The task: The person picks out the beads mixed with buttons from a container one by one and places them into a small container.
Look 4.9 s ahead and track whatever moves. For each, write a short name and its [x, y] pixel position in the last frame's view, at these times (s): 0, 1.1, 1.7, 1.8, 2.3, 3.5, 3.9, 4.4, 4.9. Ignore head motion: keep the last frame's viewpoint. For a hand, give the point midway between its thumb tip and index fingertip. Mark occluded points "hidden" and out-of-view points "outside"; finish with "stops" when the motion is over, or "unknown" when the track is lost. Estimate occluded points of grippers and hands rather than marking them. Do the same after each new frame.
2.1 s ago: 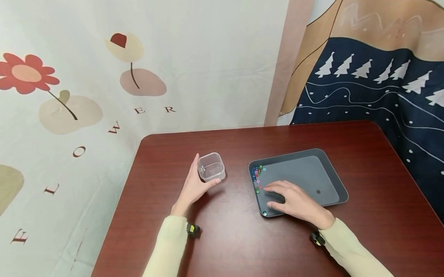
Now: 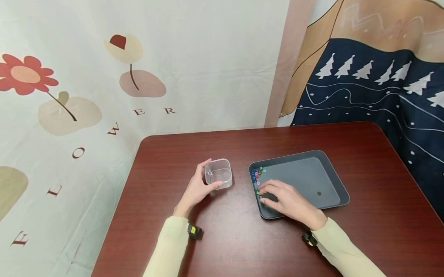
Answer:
green glass bead: [261, 197] [228, 172] [229, 175] [229, 176] stops
right hand: [254, 200] [220, 173] [216, 173] [217, 173] [235, 170] [254, 188] [252, 190] stops

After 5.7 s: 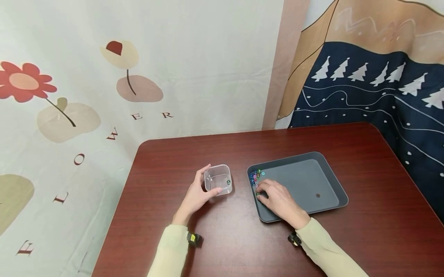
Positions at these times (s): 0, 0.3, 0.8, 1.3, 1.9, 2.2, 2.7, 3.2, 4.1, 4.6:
green glass bead: [258, 193] [259, 191] [256, 186] [247, 183] [238, 180] [228, 177] [222, 178] [218, 178] [210, 179] [210, 179]
right hand: [252, 195] [252, 193] [249, 188] [240, 185] [230, 182] [222, 179] [214, 179] [215, 179] [253, 162] [254, 162]

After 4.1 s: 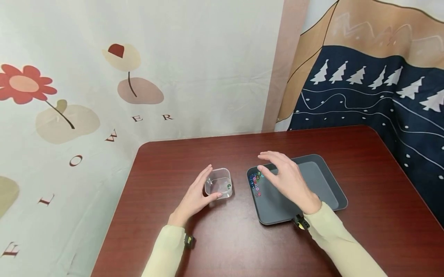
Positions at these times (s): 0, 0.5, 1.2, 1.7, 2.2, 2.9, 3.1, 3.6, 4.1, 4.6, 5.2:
green glass bead: [259, 173] [259, 173] [259, 173] [259, 173] [260, 176] [260, 178] [261, 178] [261, 178] [260, 173] [252, 171] [232, 175]
right hand: [253, 163] [253, 164] [252, 174] [251, 178] [251, 179] [253, 180] [253, 180] [254, 180] [254, 175] [245, 174] [224, 178]

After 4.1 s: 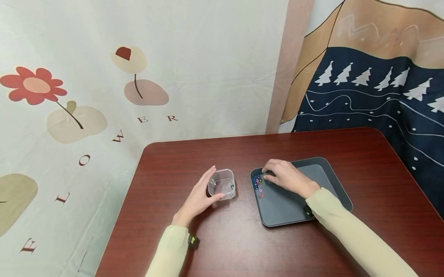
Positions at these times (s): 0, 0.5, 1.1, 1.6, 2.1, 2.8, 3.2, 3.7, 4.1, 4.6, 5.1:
green glass bead: [264, 174] [256, 172] [235, 175] [224, 181] stops
right hand: [257, 176] [249, 175] [228, 178] [217, 183] [217, 183] [222, 174] [234, 165] [246, 168] [253, 172] [253, 176] [253, 180]

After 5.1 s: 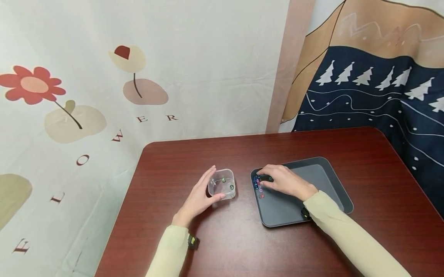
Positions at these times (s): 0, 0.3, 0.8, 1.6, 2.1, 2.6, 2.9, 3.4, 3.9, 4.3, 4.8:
green glass bead: [261, 181] [261, 181] [261, 181] [261, 181] [262, 181] [263, 182] [263, 179] [263, 174] [260, 171] [252, 170] [237, 171]
right hand: [253, 180] [252, 181] [252, 182] [253, 184] [255, 183] [256, 183] [256, 181] [257, 176] [254, 173] [245, 172] [229, 173]

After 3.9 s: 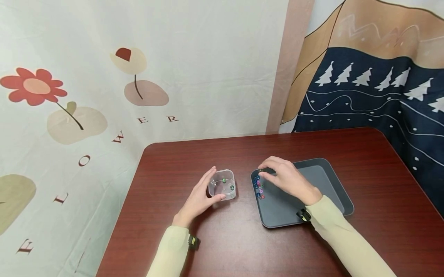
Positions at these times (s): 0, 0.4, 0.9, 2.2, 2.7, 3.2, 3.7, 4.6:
green glass bead: [260, 171] [252, 170] [237, 171] [223, 181] [217, 190] stops
right hand: [254, 173] [245, 172] [229, 174] [214, 183] [218, 176] [233, 167] [246, 169] [253, 178]

